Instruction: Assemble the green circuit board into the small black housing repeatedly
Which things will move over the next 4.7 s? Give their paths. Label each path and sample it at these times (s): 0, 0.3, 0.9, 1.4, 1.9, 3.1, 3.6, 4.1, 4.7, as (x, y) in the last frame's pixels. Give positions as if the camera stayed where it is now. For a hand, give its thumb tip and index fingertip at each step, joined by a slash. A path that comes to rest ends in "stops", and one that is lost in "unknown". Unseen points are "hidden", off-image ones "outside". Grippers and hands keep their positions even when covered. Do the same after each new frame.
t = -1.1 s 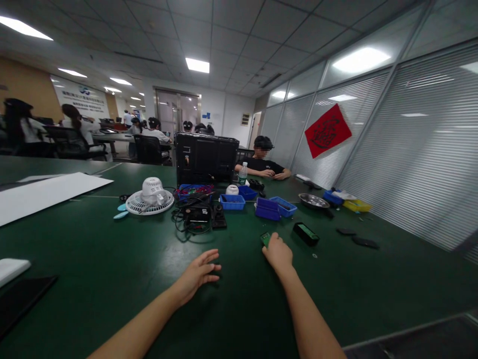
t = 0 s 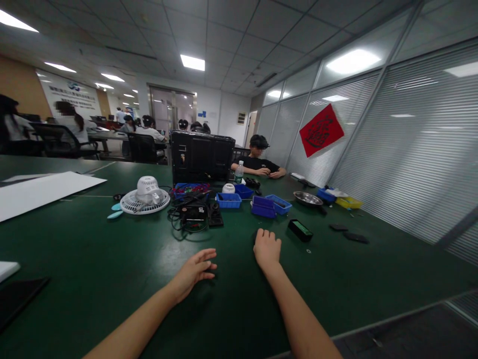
green circuit board: hidden hidden (260, 244) (260, 244) hidden (244, 243) (248, 241) (250, 241) (237, 245)
small black housing: (256, 238) (255, 238) (270, 225) (216, 262) (217, 269) (219, 266) (221, 266) stops
left hand: (212, 262)/(216, 251) (212, 262)/(215, 251) (212, 262)/(215, 252) (220, 282)/(214, 243) (217, 289)/(220, 252) (215, 292)/(215, 243) (216, 296)/(219, 243) (218, 299)/(221, 243) (220, 298)/(220, 246)
right hand: (257, 243)/(259, 234) (251, 243)/(260, 233) (266, 228)/(276, 218) (221, 249)/(217, 250) (249, 237)/(245, 238) (243, 247)/(249, 246) (249, 245)/(254, 241) (248, 245)/(255, 236) (236, 248)/(238, 240)

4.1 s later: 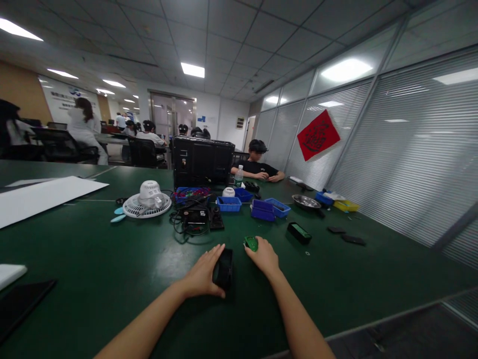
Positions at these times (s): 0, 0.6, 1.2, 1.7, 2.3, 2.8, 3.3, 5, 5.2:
green circuit board: (251, 243) (238, 248) (240, 243) (228, 249) (228, 254) (227, 256) (223, 259) (96, 269) (109, 266)
small black housing: (223, 269) (225, 269) (228, 267) (225, 266) (224, 265) (225, 266) (223, 265) (100, 272) (112, 268)
left hand: (221, 300)/(223, 246) (222, 299)/(222, 248) (230, 292)/(220, 243) (230, 288)/(216, 241) (230, 286)/(219, 243) (230, 285)/(219, 244) (218, 283)/(220, 248) (107, 271)/(76, 264) (117, 270)/(97, 266)
right hand: (249, 247)/(256, 238) (237, 250)/(239, 243) (240, 245)/(242, 236) (227, 252)/(229, 243) (226, 258)/(230, 249) (225, 256)/(229, 249) (229, 256)/(227, 260) (221, 265)/(220, 267) (221, 266)/(219, 268)

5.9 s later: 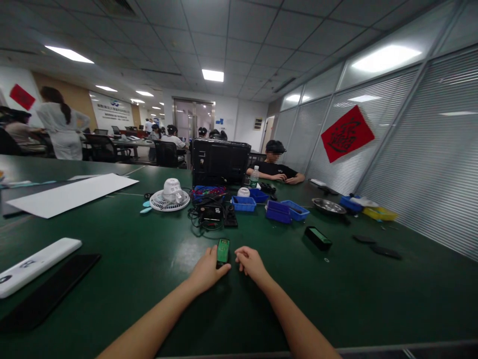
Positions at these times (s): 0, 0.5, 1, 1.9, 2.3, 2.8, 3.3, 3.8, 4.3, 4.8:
green circuit board: (223, 250) (245, 246) (268, 239) (266, 242) (267, 242) (270, 243) (273, 243) stops
small black housing: (223, 255) (244, 249) (267, 242) (269, 241) (278, 241) (270, 242) (279, 233) (241, 250) stops
left hand: (228, 266)/(219, 248) (234, 273)/(241, 254) (235, 268)/(241, 258) (235, 269)/(242, 260) (235, 269)/(242, 261) (234, 269)/(242, 261) (236, 269)/(241, 254) (241, 271)/(246, 267) (239, 266)/(242, 268) (240, 266)/(245, 257)
right hand: (238, 254)/(235, 254) (243, 253)/(253, 238) (266, 243)/(273, 241) (265, 246)/(275, 239) (279, 248)/(284, 241) (267, 248)/(275, 241) (276, 235)/(283, 228) (248, 246)/(246, 248) (284, 237)/(282, 237) (274, 249)/(279, 244)

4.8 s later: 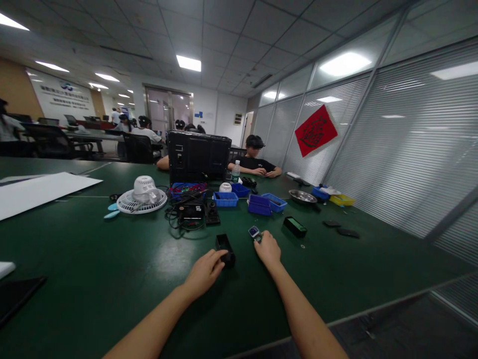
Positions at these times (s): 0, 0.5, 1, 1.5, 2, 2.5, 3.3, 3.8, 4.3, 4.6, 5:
green circuit board: (256, 234) (251, 238) (246, 239) (245, 238) (229, 237) (229, 240) (228, 239) (227, 243) (226, 246) (213, 247) (209, 247)
small black housing: (225, 249) (225, 250) (226, 250) (226, 250) (224, 250) (224, 251) (224, 251) (224, 251) (225, 250) (215, 253) (211, 251)
left hand: (223, 264)/(228, 255) (223, 266)/(227, 254) (222, 267)/(225, 250) (223, 269)/(230, 260) (223, 274)/(233, 258) (222, 272)/(227, 256) (221, 267)/(224, 245) (222, 269)/(225, 248) (214, 258)/(221, 247) (209, 246)/(209, 240) (216, 257)/(210, 238)
right hand: (257, 242)/(261, 236) (255, 236)/(259, 238) (246, 242)/(253, 238) (246, 243)/(249, 241) (230, 240)/(233, 237) (231, 241)/(233, 240) (228, 244)/(232, 240) (224, 247)/(233, 244) (223, 259)/(227, 240) (215, 266)/(216, 242) (224, 263)/(215, 241)

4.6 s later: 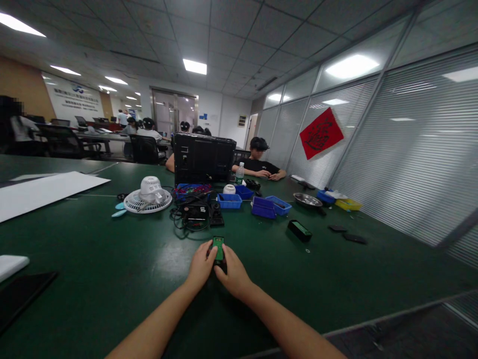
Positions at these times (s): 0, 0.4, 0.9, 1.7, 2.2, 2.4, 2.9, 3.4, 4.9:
green circuit board: (218, 248) (214, 248) (202, 243) (130, 245) (124, 246) hidden hidden hidden (206, 252)
small black housing: (219, 254) (215, 252) (202, 246) (132, 247) (128, 249) (120, 249) (112, 252) hidden (206, 258)
left hand: (214, 248)/(214, 241) (220, 258)/(214, 239) (199, 255)/(199, 235) (136, 250)/(118, 237) (128, 249)/(112, 239) (110, 249)/(106, 252) (95, 251)/(83, 248) unknown
right hand: (219, 268)/(220, 244) (228, 265)/(220, 243) (231, 255)/(226, 245) (230, 256)/(224, 248) stops

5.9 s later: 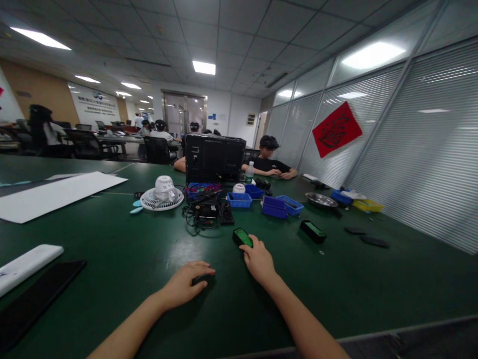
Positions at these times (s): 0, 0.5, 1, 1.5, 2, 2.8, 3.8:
green circuit board: (244, 237) (276, 232) (281, 234) hidden hidden (272, 239) (270, 235)
small black housing: (242, 239) (274, 234) (279, 236) (277, 235) (272, 235) (289, 229) (244, 246)
left hand: (205, 285)/(215, 274) (205, 285)/(215, 274) (213, 275)/(221, 267) (232, 258)/(235, 254) (231, 262)/(236, 258) (232, 262)/(237, 258) (244, 260)/(246, 261)
right hand: (246, 252)/(240, 248) (275, 240)/(274, 237) (280, 240)/(288, 241) (275, 240)/(284, 233) (273, 244)/(279, 238) (292, 233)/(295, 228) (270, 239)/(266, 237)

